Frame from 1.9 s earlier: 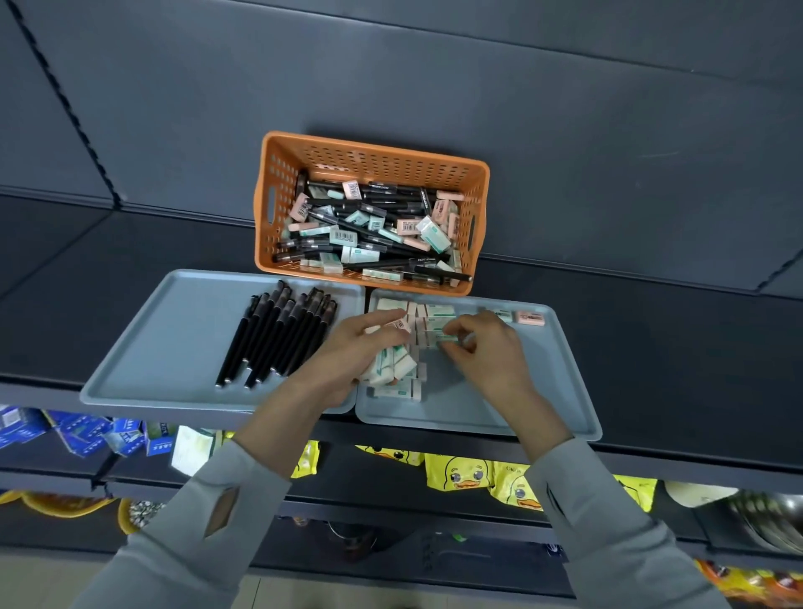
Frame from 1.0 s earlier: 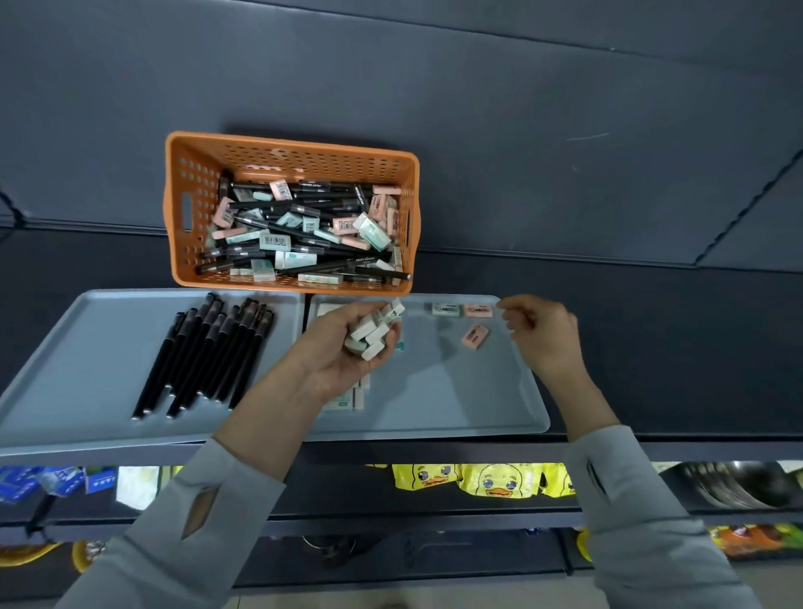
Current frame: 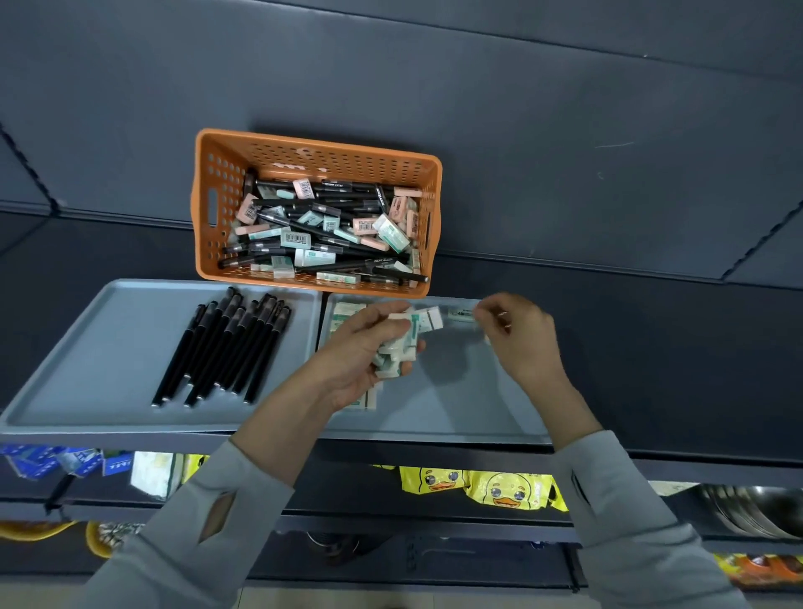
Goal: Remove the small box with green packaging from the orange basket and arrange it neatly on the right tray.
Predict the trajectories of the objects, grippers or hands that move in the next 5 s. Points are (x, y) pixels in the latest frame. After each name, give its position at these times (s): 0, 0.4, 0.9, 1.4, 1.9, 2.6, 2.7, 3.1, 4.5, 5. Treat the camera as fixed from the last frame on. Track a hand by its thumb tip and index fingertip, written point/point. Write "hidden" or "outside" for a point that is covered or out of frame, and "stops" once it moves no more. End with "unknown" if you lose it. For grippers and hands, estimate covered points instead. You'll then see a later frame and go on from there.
handful of small boxes: (399, 342) (323, 315) (318, 325) (335, 344) (327, 341) (342, 351) (334, 348) (324, 345) (331, 327) hidden
small green and white box: (427, 320) (422, 336) (406, 367) (395, 373) stops
small green and white box: hidden hidden hidden (349, 315) (402, 383) (396, 381) (396, 381) hidden hidden hidden
small green and white box: hidden hidden hidden hidden (333, 325) (382, 339) (392, 338) (407, 401) stops
small green and white box: hidden hidden hidden hidden hidden hidden hidden (330, 348) (391, 325) (396, 329)
tiny green box: hidden hidden hidden hidden hidden hidden hidden hidden (326, 327) (392, 339)
left hand: (408, 324)/(414, 310) (322, 287)/(338, 288) (317, 301)/(329, 301) (344, 318)/(347, 316) (331, 321)/(340, 305) (371, 339)/(373, 324) (358, 327)/(363, 311) (332, 348)/(334, 312) (345, 348)/(341, 310) (398, 358)/(376, 289)
right hand: (481, 312)/(478, 314) (438, 331)/(433, 318) (415, 373)/(407, 354) (389, 325)/(382, 316) (396, 388)/(385, 359) (377, 331)/(371, 308) (390, 335)/(382, 313) (408, 415)/(401, 391) (416, 332)/(400, 324) (391, 354)/(388, 333)

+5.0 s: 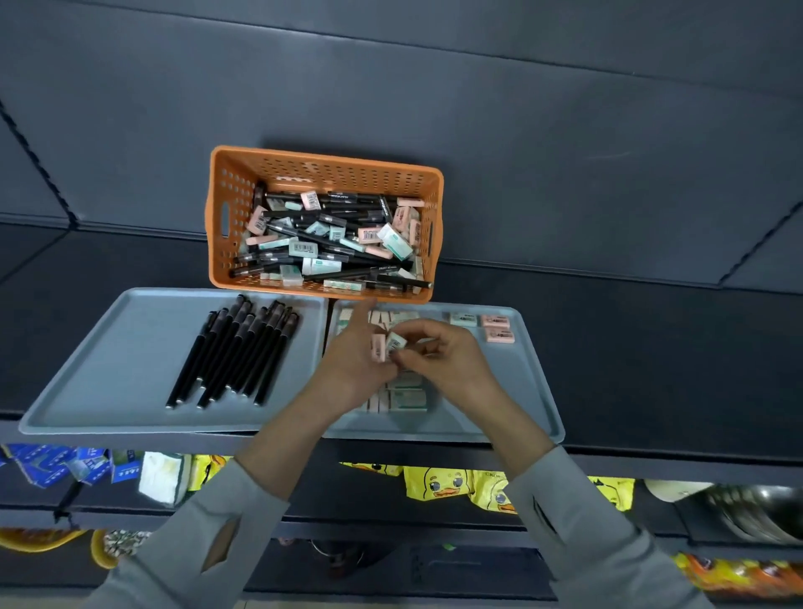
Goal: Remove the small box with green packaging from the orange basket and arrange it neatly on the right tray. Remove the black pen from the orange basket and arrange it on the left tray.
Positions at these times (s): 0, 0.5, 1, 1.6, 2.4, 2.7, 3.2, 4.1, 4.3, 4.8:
tiny green box: (397, 342) (465, 349) (457, 352) (461, 342) (467, 329) stops
small pink box: (379, 347) (373, 334) (383, 331) (422, 344) (504, 343) stops
bunch of black pens: hidden hidden hidden hidden hidden hidden hidden hidden (375, 219) (373, 241)
left hand: (402, 361)/(381, 295) (381, 346)/(388, 312) (389, 337)/(393, 327) (422, 354)/(423, 342) (440, 348)/(476, 319) (402, 338)/(429, 318) (296, 230)/(300, 181) (309, 224)/(287, 177) (331, 241)/(319, 199) (343, 240)/(338, 215)
right hand: (396, 357)/(393, 336) (477, 355)/(462, 348) (469, 355)/(460, 347) (424, 339)/(426, 332) (510, 353)/(512, 343) (480, 280)/(471, 264) (352, 234)/(359, 193) (373, 230)/(364, 203) (371, 230)/(368, 208) (368, 243)/(362, 219)

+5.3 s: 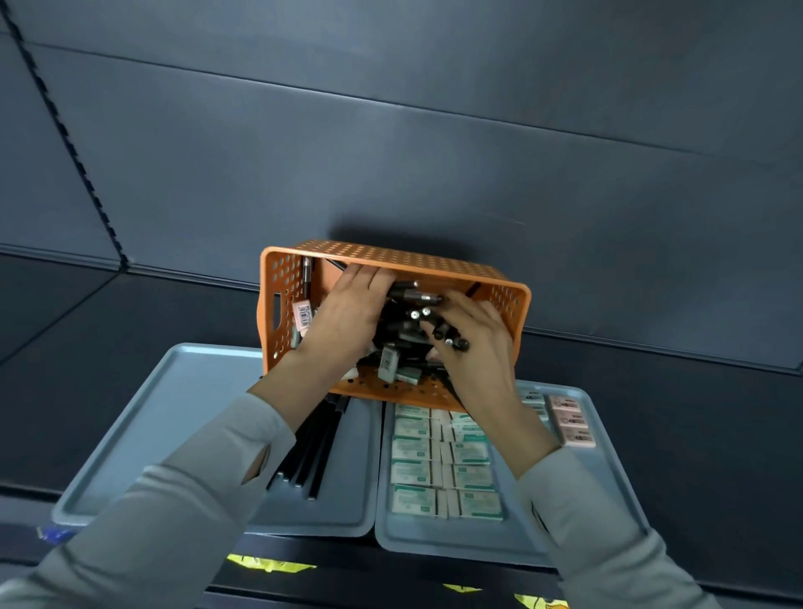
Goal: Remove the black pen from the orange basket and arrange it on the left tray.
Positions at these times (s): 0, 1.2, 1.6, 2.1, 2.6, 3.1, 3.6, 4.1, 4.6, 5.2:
bunch of black pens: (399, 301) (351, 334) (360, 369) (320, 371) (335, 317) (296, 305) (319, 337) (344, 350) (357, 354) (333, 358)
bunch of black pens: (444, 330) (452, 323) (416, 315) (469, 322) (434, 348) (455, 368) (457, 364) (435, 366) (436, 361) (429, 390)
left hand: (378, 298)/(395, 269) (363, 340)/(387, 334) (377, 363)/(396, 374) (356, 347)/(359, 360) (368, 314)/(367, 341) (342, 295)/(347, 299) (371, 357)/(377, 325) (369, 347)/(377, 370) (393, 374)/(391, 376) (368, 340)/(379, 353)
right hand: (436, 331)/(431, 305) (436, 310)/(425, 340) (385, 331)/(388, 321) (432, 314)/(429, 312) (400, 342)/(397, 363) (439, 323)/(415, 339) (433, 305)/(431, 317) (396, 315)/(397, 322) (426, 309)/(396, 339) (387, 374)/(362, 358)

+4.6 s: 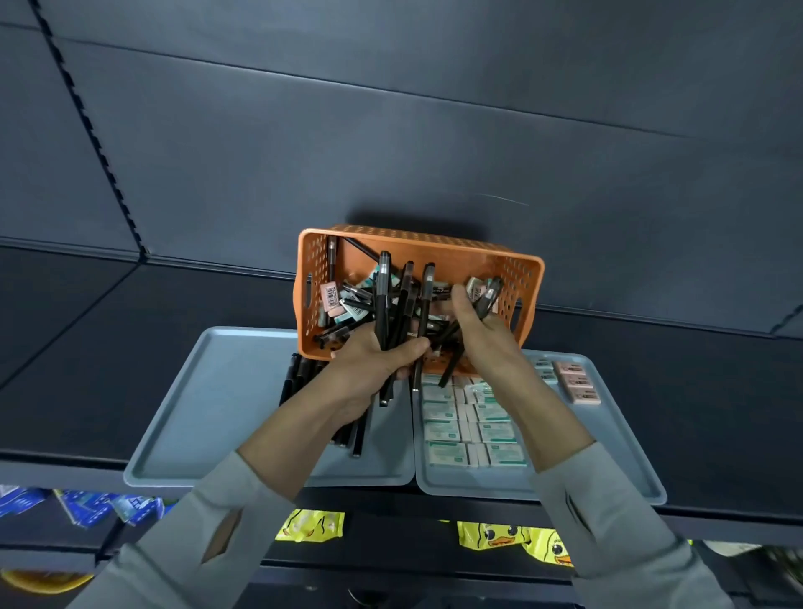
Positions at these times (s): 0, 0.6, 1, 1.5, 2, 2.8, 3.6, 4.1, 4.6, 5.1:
bunch of black pens: (393, 324) (374, 328) (378, 329) (385, 356) (392, 359) (225, 384) (243, 383) stops
bunch of black pens: (467, 326) (461, 353) (450, 345) (437, 361) hidden hidden hidden hidden hidden hidden
pile of black pens: (345, 424) (345, 424) (345, 424) (345, 424) (345, 424) (345, 424) (319, 413) (337, 414) stops
bunch of black pens: hidden hidden hidden hidden hidden hidden hidden (380, 305) (377, 281) (361, 277)
left hand: (427, 340)/(425, 342) (403, 311)/(412, 323) (404, 323)/(412, 327) (406, 371)/(409, 343) (409, 374)/(407, 343) (226, 403)/(199, 389) (280, 383)/(249, 344) (349, 332)/(351, 306) (367, 273)/(361, 266) (362, 274)/(348, 274)
right hand: (456, 280)/(428, 309) (422, 340)/(399, 327) (407, 351)/(407, 345) (399, 377)/(409, 362) (432, 308)/(422, 266) (366, 388)/(351, 378) (350, 400)/(338, 374) (401, 317)/(396, 283) (400, 278)/(407, 272) (384, 294)/(385, 278)

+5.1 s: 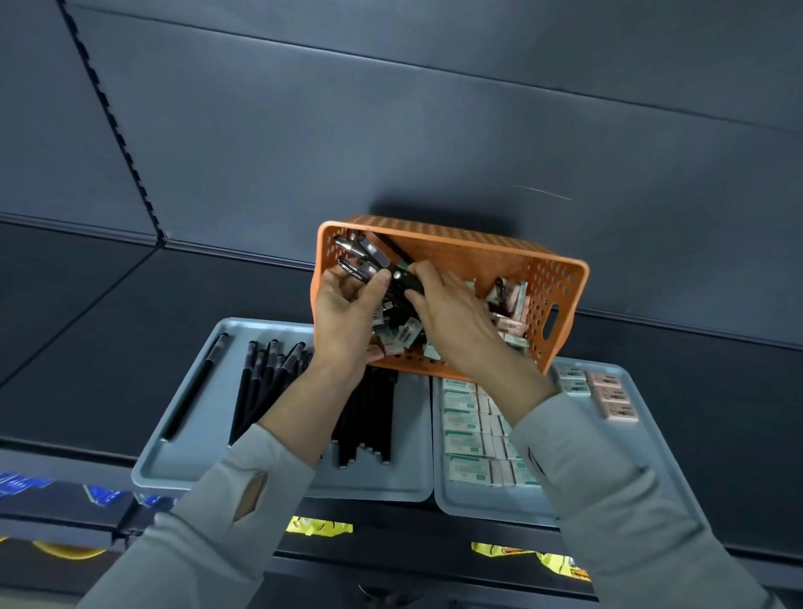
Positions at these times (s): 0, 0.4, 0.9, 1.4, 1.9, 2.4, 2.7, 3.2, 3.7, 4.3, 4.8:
bunch of black pens: (383, 274) (384, 274) (356, 284) (364, 341) (379, 346) (367, 353) (209, 323) (238, 376) (249, 379) (229, 371) (228, 378)
few black pens: hidden hidden (466, 307) (482, 314) (431, 347) hidden hidden hidden hidden hidden hidden
left hand: (385, 272)/(370, 270) (402, 269)/(407, 265) (367, 252)/(375, 265) (396, 313)/(405, 324) (409, 324)/(426, 318) (401, 345)/(400, 348) (214, 354)/(193, 351) (257, 371)/(211, 340) (294, 390)/(245, 345) (309, 379)/(297, 345) (439, 327)/(457, 306)
right hand: (407, 293)/(408, 276) (413, 307)/(409, 276) (455, 287)/(443, 293) (452, 313)/(443, 298) (457, 352)/(415, 314) (439, 348)/(417, 289) (420, 355)/(390, 322) (397, 385)/(374, 368) (361, 421)/(367, 383) (444, 362)/(438, 353) (531, 369)/(514, 338)

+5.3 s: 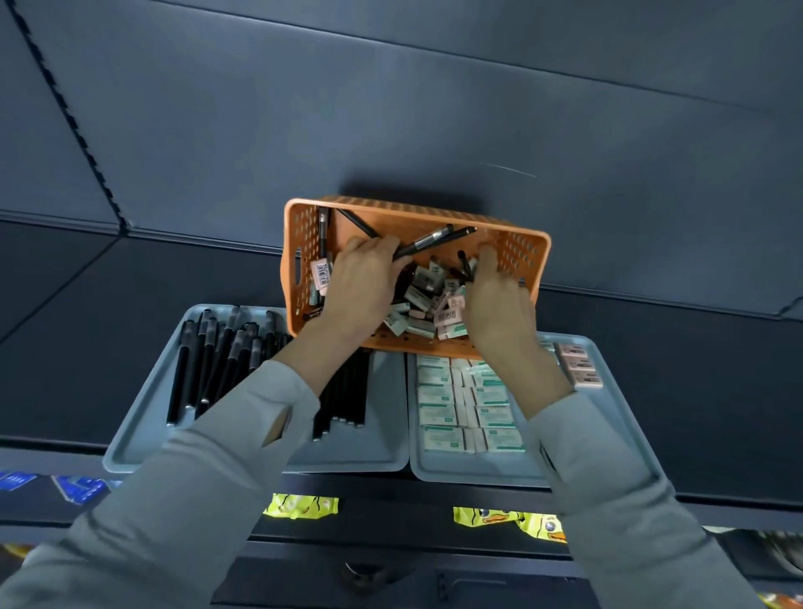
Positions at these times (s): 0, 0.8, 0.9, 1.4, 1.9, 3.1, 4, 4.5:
bunch of black pens: (420, 244) (343, 284) (340, 289) (336, 311) (351, 320) (318, 287) (226, 340) (243, 345)
left hand: (403, 255)/(394, 258) (347, 299)/(363, 310) (347, 309)/(360, 300) (348, 322)/(360, 310) (357, 324)/(377, 332) (322, 251)/(348, 279) (251, 360)/(211, 317) (274, 353)/(228, 314)
right hand: (485, 286)/(483, 258) (441, 328)/(410, 292) (433, 325)/(408, 293) (441, 326)/(419, 303) (398, 325)/(373, 276) (367, 336)/(367, 298) (379, 369)/(378, 352) (395, 344)/(388, 335)

